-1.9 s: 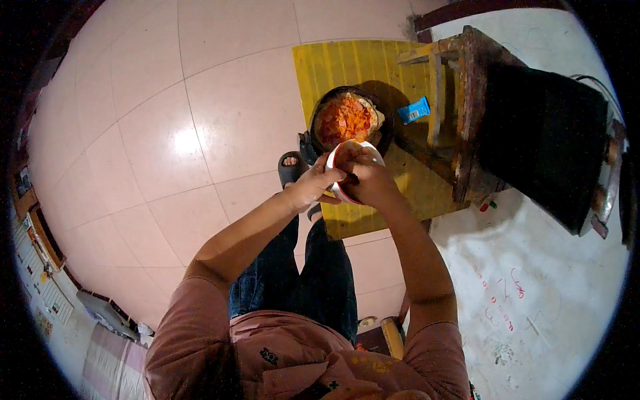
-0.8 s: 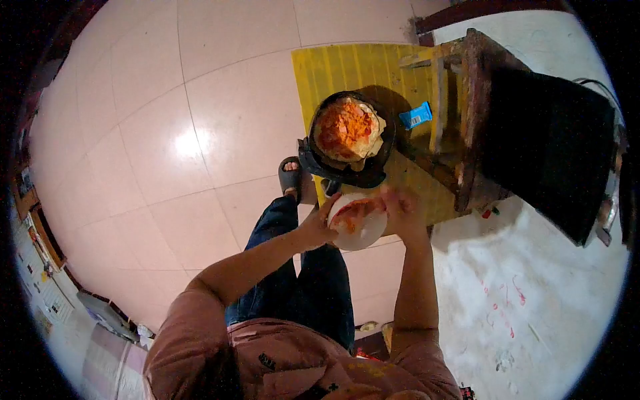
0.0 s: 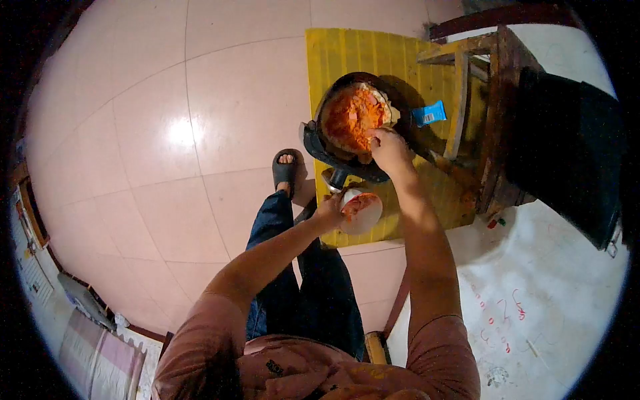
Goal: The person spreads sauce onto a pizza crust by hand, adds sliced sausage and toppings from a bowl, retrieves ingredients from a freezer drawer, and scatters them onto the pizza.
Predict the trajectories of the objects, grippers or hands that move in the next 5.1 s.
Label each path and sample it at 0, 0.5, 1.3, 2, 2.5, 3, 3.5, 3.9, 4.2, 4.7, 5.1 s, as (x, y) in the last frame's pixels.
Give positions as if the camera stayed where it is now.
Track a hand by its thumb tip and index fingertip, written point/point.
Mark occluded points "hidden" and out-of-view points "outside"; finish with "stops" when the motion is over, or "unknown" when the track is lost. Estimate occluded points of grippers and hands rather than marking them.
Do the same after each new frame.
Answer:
bunch of pink sausage slices: hidden hidden hidden hidden (369, 225) (373, 123) (371, 124) (364, 129) (357, 124) (365, 123) (369, 121)
left hand: (346, 216)/(345, 192) (325, 227)/(327, 209) (310, 214)/(311, 206) (326, 219)/(328, 210) (318, 212)/(319, 205) (298, 198)/(299, 189) (287, 187)/(289, 178) (285, 183)/(287, 174) (283, 178)/(285, 169) stops
right hand: (374, 143)/(370, 134) (372, 129)/(372, 123) (371, 147)/(374, 137) (354, 215)/(352, 205) (371, 211)/(378, 211) (371, 131)/(381, 133) (373, 135)/(375, 130) (365, 144)/(367, 139) (355, 121)/(356, 115) (356, 132)/(367, 123) (361, 140)/(365, 139)

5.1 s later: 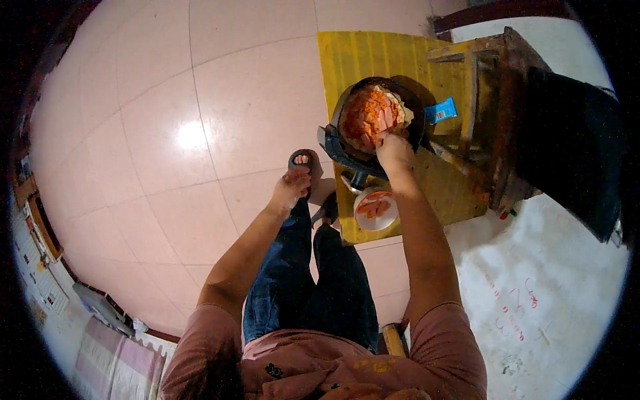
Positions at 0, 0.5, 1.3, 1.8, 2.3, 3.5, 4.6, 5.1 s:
bunch of pink sausage slices: (385, 123) (381, 141) hidden hidden hidden hidden hidden hidden
left hand: (307, 178)/(308, 170) (247, 215)/(251, 204) unknown
right hand: (378, 141)/(382, 140) (395, 174)/(397, 145) outside unknown

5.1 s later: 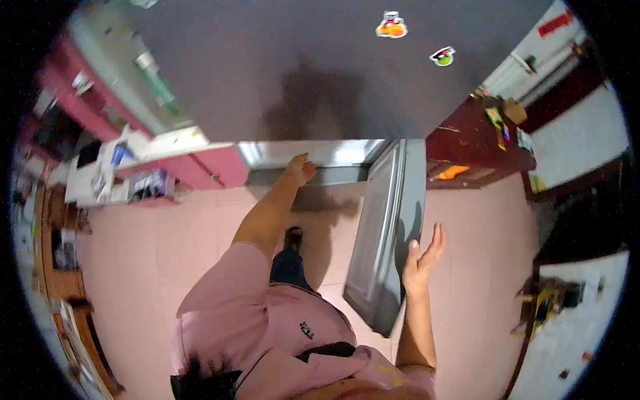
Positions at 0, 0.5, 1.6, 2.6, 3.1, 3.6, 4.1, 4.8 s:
gray freezer door: (388, 235) (427, 217) (400, 208) stops
white freezer drawer: (312, 154) hidden (307, 194) stops
left hand: (304, 153)/(308, 158) (309, 154)/(312, 155) (312, 236)/(313, 232) (286, 205)/(306, 184) (293, 166)/(295, 155) (293, 164)/(295, 164) (295, 177)/(298, 175) (318, 168)/(318, 165)
right hand: (415, 243)/(438, 226) (475, 224)/(496, 219) (359, 199)/(360, 199) (330, 205)/(324, 204) (334, 160)/(333, 146) (338, 176)/(333, 174) (302, 165)/(297, 157) (341, 145)/(336, 159)

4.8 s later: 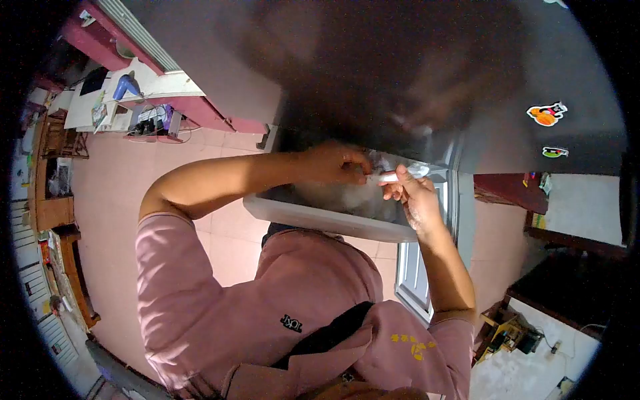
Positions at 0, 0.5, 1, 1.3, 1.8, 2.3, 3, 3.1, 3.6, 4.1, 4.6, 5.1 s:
clear plastic bag of diced cheese: (345, 185) (353, 189) (348, 188) (345, 186) (346, 183) (327, 181) (334, 177) (313, 180) (332, 183) (341, 182) (330, 178) (337, 179)
left hand: (364, 184)/(362, 175) (361, 199)/(358, 193) (351, 186)/(348, 184) (349, 177)/(347, 177) (360, 155)/(345, 182) (334, 157)/(329, 164) (308, 152)/(305, 142) (299, 156)/(304, 142) (274, 167)/(294, 144) (316, 167)/(324, 162) (292, 148)/(305, 142) (290, 143)/(296, 138)
right hand: (400, 168)/(387, 180) (374, 200)/(373, 192) (362, 208)/(362, 197) (362, 199)/(361, 190) (356, 217)/(351, 215) (343, 184)/(346, 180) (390, 173)/(384, 160) (339, 179)/(327, 164) (351, 197)/(338, 180) (370, 165)/(370, 155) (318, 174)/(313, 165) (346, 199)/(342, 171)

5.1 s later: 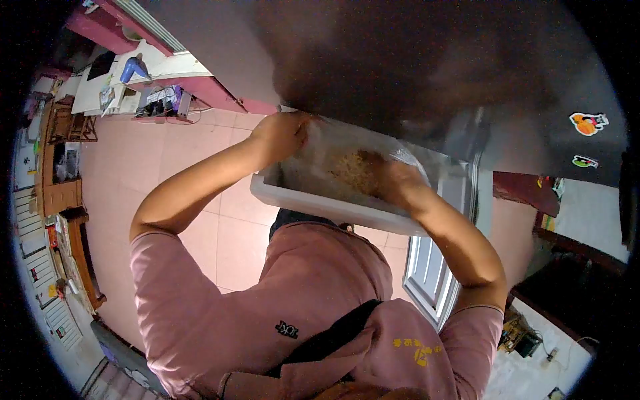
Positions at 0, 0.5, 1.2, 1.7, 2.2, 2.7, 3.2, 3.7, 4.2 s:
white freezer drawer: (347, 180) (347, 180) (347, 180) (347, 180) (347, 180) (347, 180) (352, 184) (374, 166) (343, 125)
handful of diced cheese: hidden hidden hidden hidden (343, 170) (347, 169) (404, 175) (502, 225) (516, 314)
left hand: (304, 126)/(311, 121) (313, 160)/(326, 150) (306, 166)/(310, 164) (280, 160)/(289, 154) (280, 239)/(284, 235) (314, 233)/(319, 231) (353, 221)/(360, 227) (372, 185)/(380, 187) (405, 127)/(405, 123)
right hand: (362, 189)/(359, 159) (339, 174)/(339, 170) (340, 177)/(324, 169) (319, 184)/(312, 178) (329, 156)/(321, 167) (328, 159)/(324, 167) (394, 158)/(383, 163) (504, 207)/(499, 212) (521, 306)/(522, 305)

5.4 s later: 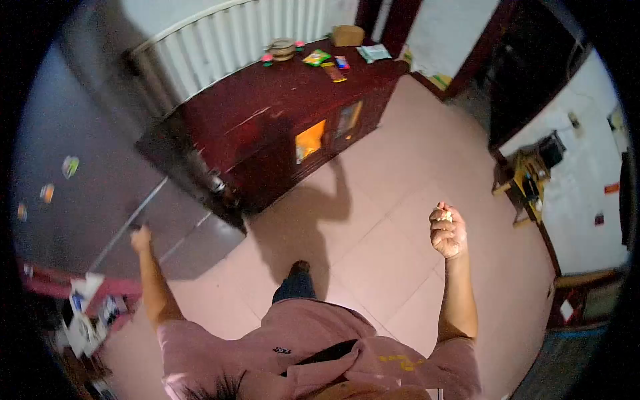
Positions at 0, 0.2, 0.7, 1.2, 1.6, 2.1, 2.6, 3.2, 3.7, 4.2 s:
handful of diced cheese: (445, 215) (449, 182) (454, 183) (505, 187) (520, 187) (513, 173) (497, 177) (500, 183) (497, 181) (495, 181)
left hand: (146, 224)/(142, 232) (157, 211)/(150, 217) (325, 171)/(324, 166) (372, 128)/(370, 127) (484, 165)/(483, 164) (432, 168)/(432, 169) (480, 180)/(478, 180) (499, 208)/(497, 209) stops
right hand: (448, 207)/(444, 203) (450, 179)/(448, 173) (457, 179)/(457, 175) (507, 187)/(507, 182) (522, 187)/(522, 184) (513, 171)/(513, 170) (497, 173)/(495, 173) (501, 181)/(497, 180) stops

